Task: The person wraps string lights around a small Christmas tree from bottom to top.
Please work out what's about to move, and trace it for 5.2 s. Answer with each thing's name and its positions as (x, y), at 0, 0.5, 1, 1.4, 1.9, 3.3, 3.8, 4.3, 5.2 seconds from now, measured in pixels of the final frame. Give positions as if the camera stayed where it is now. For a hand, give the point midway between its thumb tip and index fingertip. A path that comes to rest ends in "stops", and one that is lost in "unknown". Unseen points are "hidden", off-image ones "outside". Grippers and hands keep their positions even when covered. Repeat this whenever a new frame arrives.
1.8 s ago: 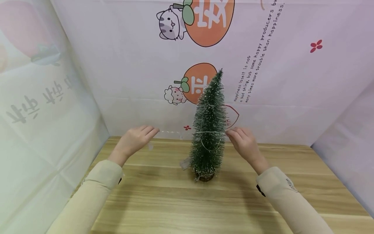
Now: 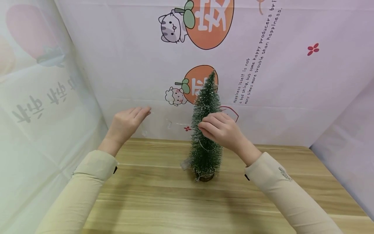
clear string lights: (196, 128) (195, 125) (196, 124) (198, 125) (198, 124) (199, 122) stops
left hand: (151, 111) (148, 105) (149, 103) (151, 96) (155, 85) (161, 65) (163, 66) (163, 70) (168, 89)
right hand: (203, 126) (206, 111) (218, 101) (219, 103) (217, 106) (211, 100) (187, 85) (179, 81) (192, 75)

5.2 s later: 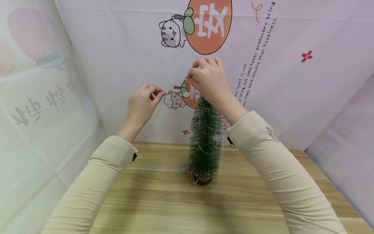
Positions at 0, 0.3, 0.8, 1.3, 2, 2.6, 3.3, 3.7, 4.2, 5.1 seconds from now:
left hand: (167, 93) (170, 95) (168, 84) (169, 79) (174, 88) (184, 97) (199, 120) (202, 123) stops
right hand: (192, 79) (194, 77) (189, 80) (186, 72) (185, 71) (192, 70) (200, 66) (202, 67) (203, 67) (216, 60)

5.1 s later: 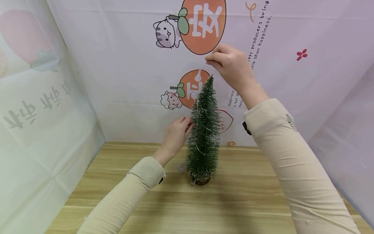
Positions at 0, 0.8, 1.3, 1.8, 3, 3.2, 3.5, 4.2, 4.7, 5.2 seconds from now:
right hand: (210, 60) (223, 62) (227, 70) (229, 75) (231, 93) (230, 96) (226, 101) (221, 108) (215, 116) (205, 115)

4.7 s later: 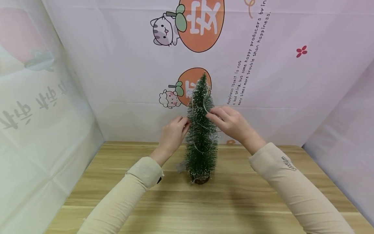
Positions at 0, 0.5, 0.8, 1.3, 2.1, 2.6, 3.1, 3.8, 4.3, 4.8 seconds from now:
right hand: (213, 115) (203, 113) (198, 111) (195, 96) (199, 78) (205, 71) (209, 68) (216, 84) (215, 92) (216, 93)

